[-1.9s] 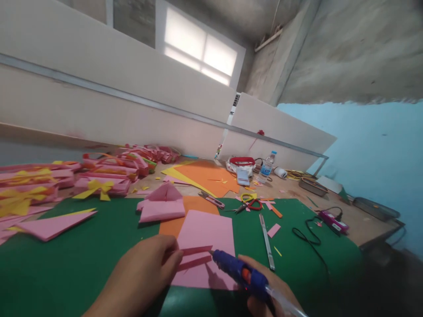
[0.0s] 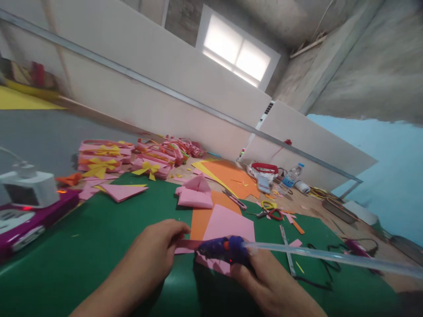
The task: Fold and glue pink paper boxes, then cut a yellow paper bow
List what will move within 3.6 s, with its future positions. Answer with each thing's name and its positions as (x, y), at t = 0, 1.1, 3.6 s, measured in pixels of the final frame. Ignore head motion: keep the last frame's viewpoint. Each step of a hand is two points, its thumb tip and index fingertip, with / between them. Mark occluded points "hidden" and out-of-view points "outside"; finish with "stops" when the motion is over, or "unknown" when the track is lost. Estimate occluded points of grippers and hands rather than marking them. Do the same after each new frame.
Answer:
narrow pink paper strip: (187, 244) (181, 245) (218, 205)
blue hot glue gun: (225, 249) (211, 244) (346, 251)
left hand: (176, 240)/(190, 239) (178, 242)/(189, 247) (202, 204)/(200, 212)
right hand: (233, 266)/(224, 262) (216, 259)/(213, 266) (231, 223)/(234, 180)

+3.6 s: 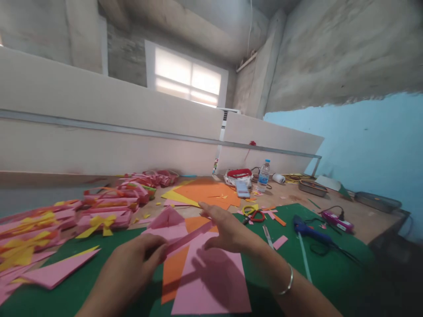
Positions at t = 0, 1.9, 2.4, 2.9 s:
narrow pink paper strip: (187, 238) (187, 248) (183, 256) (186, 258)
left hand: (167, 245)/(168, 254) (169, 259)/(178, 257) unknown
right hand: (206, 251)/(199, 204) (194, 255)/(188, 241) (190, 258)/(191, 257) (195, 257)/(193, 262)

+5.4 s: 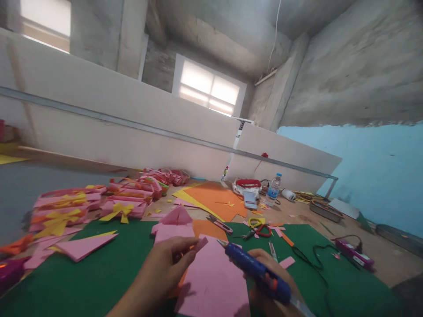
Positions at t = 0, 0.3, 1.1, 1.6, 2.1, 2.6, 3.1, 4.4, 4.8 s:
narrow pink paper strip: (197, 247) (198, 246) (197, 252) (198, 245) (223, 254) (228, 230) (212, 223) (207, 225) (205, 229)
blue hot glue gun: (256, 271) (245, 272) (238, 275) (271, 245) (307, 251) stops
folded pink paper box: (174, 225) (174, 225) (174, 225) (174, 225) (174, 225) (181, 220) (177, 228) (179, 223) (180, 223)
left hand: (204, 246)/(206, 244) (204, 246)/(209, 245) (204, 253)/(211, 251) (205, 242)/(202, 260) (232, 252)/(222, 255) (200, 230)/(196, 222) (194, 241)/(188, 233) (199, 235)/(195, 222) (199, 238)/(196, 225)
right hand: (250, 290)/(242, 278) (241, 285)/(239, 281) (235, 265)/(237, 271) (270, 256)/(268, 251) (226, 251)/(224, 254) (217, 209)/(220, 209) (209, 223)/(215, 229) (209, 229)/(213, 234) (207, 232)/(211, 237)

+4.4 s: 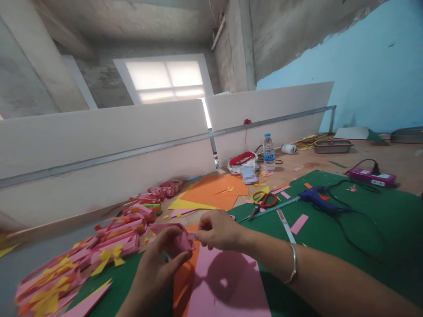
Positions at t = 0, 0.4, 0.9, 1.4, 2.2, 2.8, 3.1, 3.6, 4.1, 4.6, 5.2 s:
narrow pink paper strip: (192, 235) (194, 237) hidden hidden hidden hidden (192, 208) (197, 213) (163, 289) hidden hidden
folded pink paper box: (174, 239) (175, 238) (178, 241) (179, 242) (178, 242) (177, 239) (161, 234) (156, 239) (152, 243) (156, 243) (171, 231)
left hand: (189, 248)/(182, 236) (191, 250)/(185, 238) (197, 253)/(192, 243) (200, 252)/(193, 251) (198, 251)/(194, 248) (199, 250)/(198, 247) (179, 234)/(173, 231) (183, 235)/(178, 237) (176, 236)/(174, 239) (181, 243)/(178, 241) (183, 246)/(188, 238)
right hand: (196, 238)/(201, 241) (198, 240)/(203, 243) (201, 248)/(201, 251) (202, 250)/(202, 253) (201, 248)/(201, 251) (204, 245)/(207, 248) (181, 241)/(178, 246) (184, 237)/(189, 240) (189, 239)/(188, 245) (185, 242)/(189, 244) (197, 241)/(199, 244)

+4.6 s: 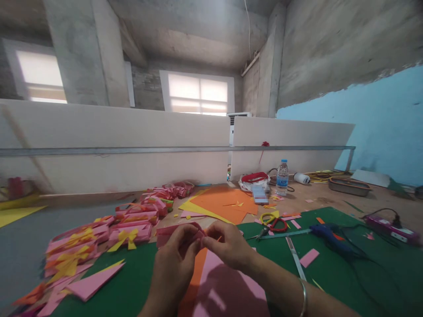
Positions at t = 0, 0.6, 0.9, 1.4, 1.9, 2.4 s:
folded pink paper box: (180, 234) (192, 227) (200, 209) (203, 226) (200, 230) (200, 231)
left hand: (202, 240)/(199, 237) (201, 243)/(206, 238) (195, 227)/(178, 213) (196, 230)/(198, 227) (192, 230)/(180, 212) (190, 237)/(183, 222)
right hand: (203, 241)/(205, 244) (211, 244)/(213, 247) (210, 224)/(210, 231) (198, 253)/(198, 253) (202, 260)/(201, 256) unknown

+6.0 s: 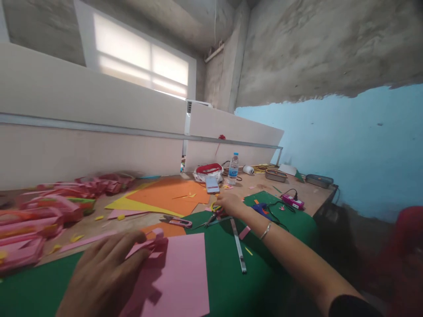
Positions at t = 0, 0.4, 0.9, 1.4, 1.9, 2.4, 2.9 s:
folded pink paper box: hidden (124, 237) (121, 274) (118, 293) stops
red and yellow scissors: (214, 214) (215, 198) (173, 234) (168, 244) stops
right hand: (217, 211)/(217, 207) (218, 203)/(209, 195) (173, 248)/(161, 230) (164, 263)/(162, 251) (163, 265)/(159, 247) (164, 261)/(158, 251) (162, 266)/(161, 250)

